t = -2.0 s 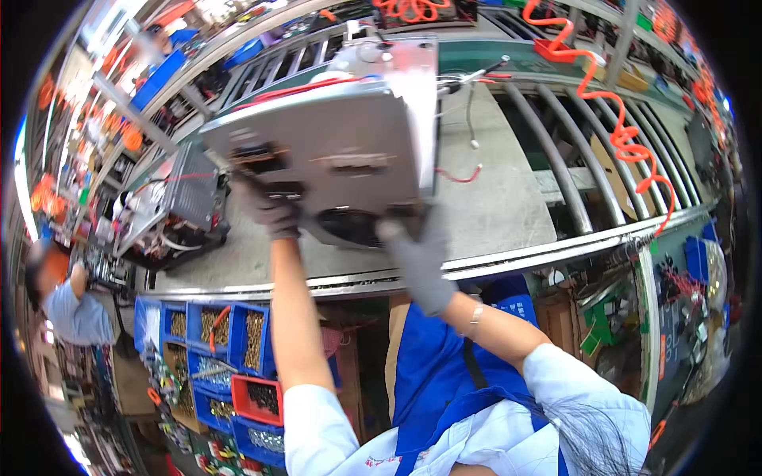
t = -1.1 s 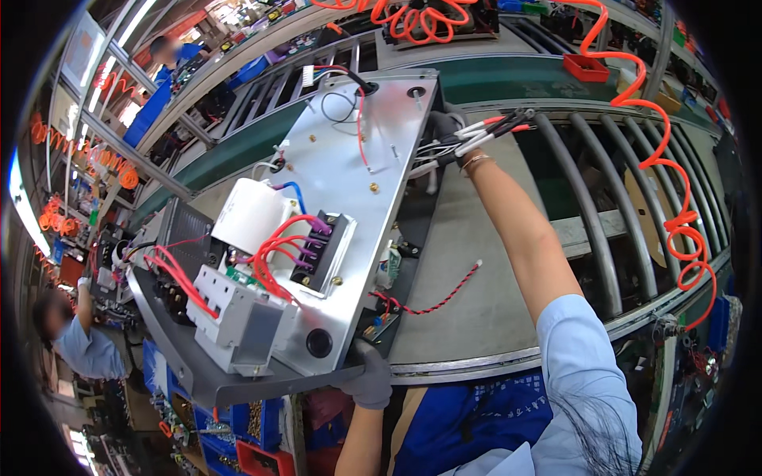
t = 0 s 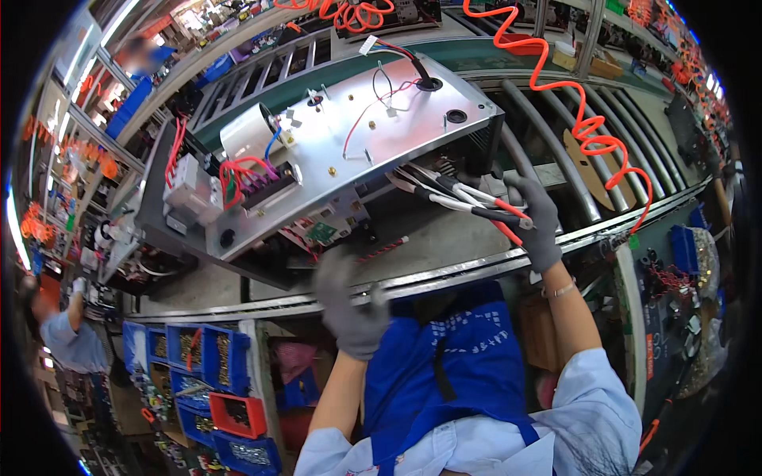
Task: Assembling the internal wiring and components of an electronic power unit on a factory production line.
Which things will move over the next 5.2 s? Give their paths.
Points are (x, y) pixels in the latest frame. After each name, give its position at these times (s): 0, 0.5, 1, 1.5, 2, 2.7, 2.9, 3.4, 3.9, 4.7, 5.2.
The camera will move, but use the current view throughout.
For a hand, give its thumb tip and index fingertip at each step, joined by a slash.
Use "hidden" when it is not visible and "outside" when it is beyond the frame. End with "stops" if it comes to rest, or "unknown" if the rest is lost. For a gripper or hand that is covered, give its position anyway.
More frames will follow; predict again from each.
thick white cables with red and black ends: (458, 198) (446, 219) (438, 225) (432, 235) (417, 237) (433, 221) (434, 222) (435, 217) (435, 217) (442, 215) (437, 219)
thin grey wire bundle: hidden (467, 240) (433, 241) (450, 244) (466, 236) (481, 219) (485, 218) (486, 189) (493, 163) (481, 172) (474, 189)
left hand: (372, 280)/(337, 255) (402, 194)/(409, 190) (402, 200)/(411, 200) (402, 205)/(408, 202) (410, 213)/(413, 211) (395, 163)/(404, 169) (401, 164)/(407, 169) (424, 185)/(432, 186) (399, 190)/(409, 183) (428, 183)/(435, 180) (425, 186)/(432, 188)
right hand: (513, 200)/(511, 177) (516, 288)/(513, 278) (485, 268)/(477, 248) (432, 210)/(423, 218) (457, 220)/(433, 224) (488, 246)/(482, 245) (488, 253)/(489, 255) (492, 203)/(495, 210) (510, 168)/(502, 182) (465, 186)/(471, 193) (459, 216)/(476, 214)

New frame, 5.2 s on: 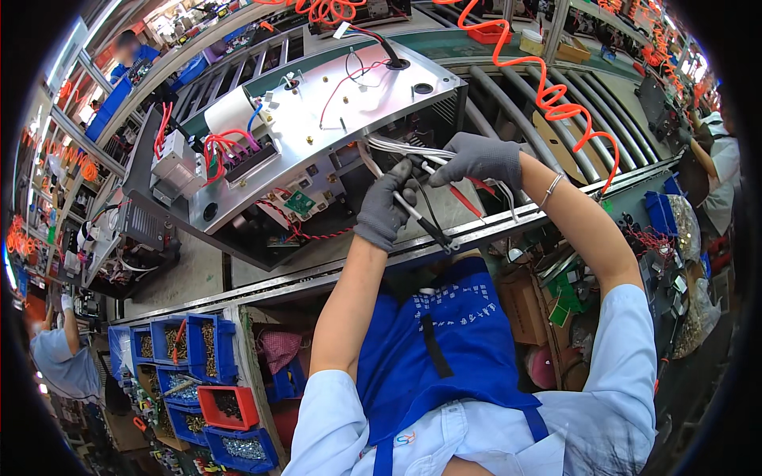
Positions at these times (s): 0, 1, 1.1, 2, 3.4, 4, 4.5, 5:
thick white cables with red and black ends: (414, 190) (357, 213) (357, 213) (354, 213) (391, 204) stops
thin grey wire bundle: (446, 155) (453, 153) (451, 166) (433, 140) (399, 168) stops
red and black twisted wire: (307, 234) hidden hidden hidden (268, 235) (275, 222) stops
left hand: (401, 160)/(408, 162) (375, 186)/(374, 194) (380, 189)/(373, 196) (378, 189)/(378, 196) (268, 259)/(261, 252) (288, 263)/(277, 257) (370, 242)/(344, 220) (411, 231)/(396, 230)
right hand: (435, 182)/(451, 181) (479, 166)/(475, 174) (463, 181)/(460, 187) (441, 148)/(432, 145) (284, 253)/(287, 237) (338, 317)/(317, 285) (400, 209)/(400, 203) (410, 213)/(403, 210)

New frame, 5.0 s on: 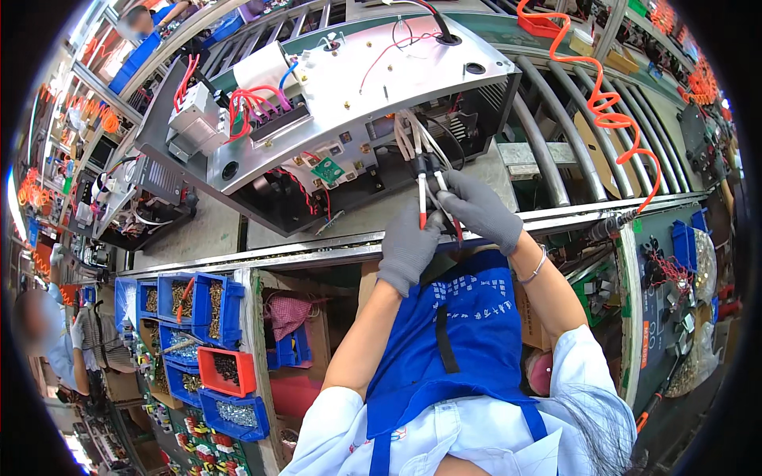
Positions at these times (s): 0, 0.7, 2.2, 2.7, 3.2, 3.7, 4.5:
thick white cables with red and black ends: (429, 181) (405, 167) (404, 182) (392, 182) (415, 171) (408, 176) (407, 171)
left hand: (441, 214)/(426, 211) (342, 169)/(363, 182) (386, 202)/(396, 203) (406, 230)/(412, 235) (484, 219)/(478, 221) (404, 255)/(401, 240) (460, 238)/(455, 221)
right hand: (443, 196)/(436, 191) (436, 172)/(435, 187) (394, 136)/(383, 115) (407, 183)/(390, 169) (451, 177)/(441, 158) (429, 218)/(419, 206) (448, 179)/(429, 168)

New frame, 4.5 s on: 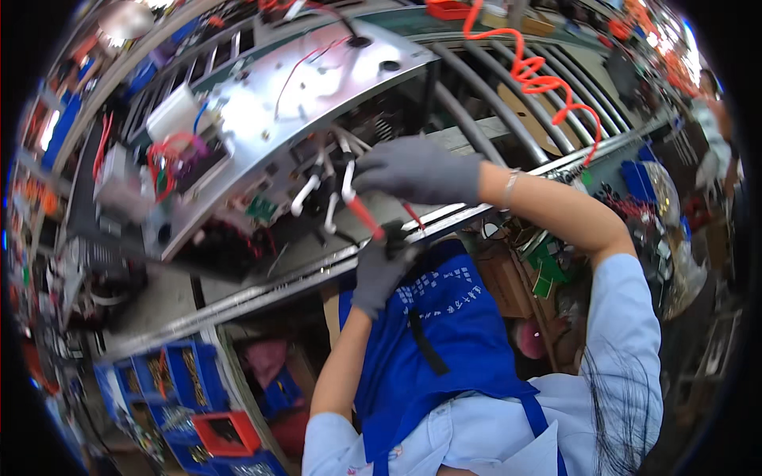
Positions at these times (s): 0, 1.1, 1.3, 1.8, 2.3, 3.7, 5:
thick white cables with red and black ends: (339, 190) (334, 216) (327, 211) stops
left hand: (410, 241)/(400, 225) (373, 249)/(354, 231) (333, 349)/(266, 334) (207, 430)/(194, 430) (212, 436)/(203, 438) (179, 470)/(181, 459) (357, 222)/(354, 220)
right hand: (383, 187)/(361, 182) (382, 212)/(376, 197) (399, 271)/(391, 262) (362, 300)/(353, 301) (368, 304)/(359, 306) (383, 312)/(374, 314) (422, 306)/(410, 306)

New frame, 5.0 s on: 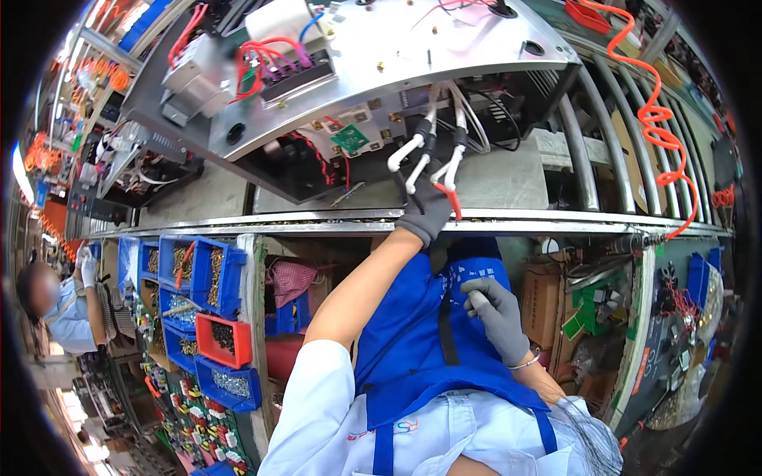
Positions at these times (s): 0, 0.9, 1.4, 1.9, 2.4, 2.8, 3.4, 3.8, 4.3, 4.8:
small green circuit board: (350, 139) (350, 139) (350, 139) (350, 139) (350, 139) (350, 139) (361, 145) (357, 138) (355, 141) (360, 155)
small brass screws: hidden hidden hidden (430, 199) (417, 249) (400, 183) (395, 153) (381, 143) (376, 145) hidden
left hand: (455, 186)/(453, 183) (454, 193)/(446, 174) (440, 196)/(437, 183) (434, 199)/(430, 187) (413, 232)/(412, 207) (354, 147)/(403, 151) (384, 147)/(383, 134) (388, 147)/(374, 126) (389, 146)/(378, 123) (351, 148)/(365, 133)
right hand: (478, 294)/(468, 289) (486, 259)/(482, 247) (452, 183)/(459, 178) (460, 188)/(471, 175) (426, 262)/(426, 239) (412, 194)/(407, 175) (404, 158)/(410, 152) (390, 144)/(398, 131) (386, 138)/(389, 130) (433, 185)/(427, 160)

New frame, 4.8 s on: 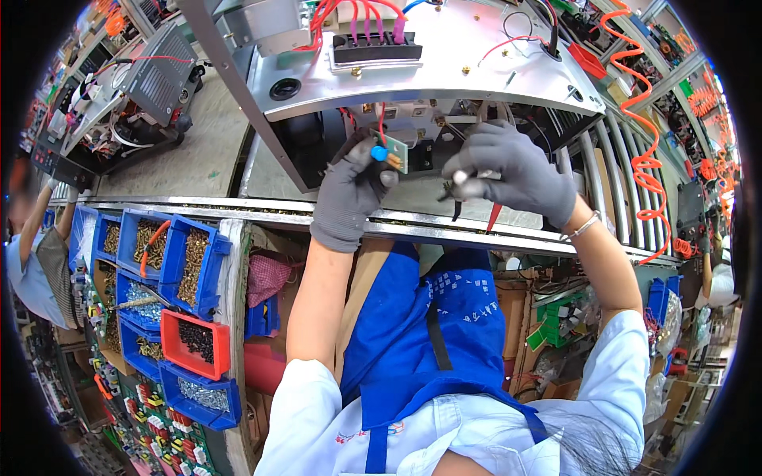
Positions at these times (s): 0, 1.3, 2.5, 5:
small green circuit board: (391, 154) (399, 160) (410, 135) (396, 114)
pneumatic screwdriver with orange coiled hose: (609, 264) (609, 264) (609, 264) (615, 294)
left hand: (361, 144)/(376, 130) (375, 139)/(381, 126) (395, 140)/(379, 127) (364, 108)/(381, 113)
right hand: (458, 196)/(449, 168) (428, 115)/(430, 117) (443, 109)/(460, 98) (624, 293)/(611, 257)

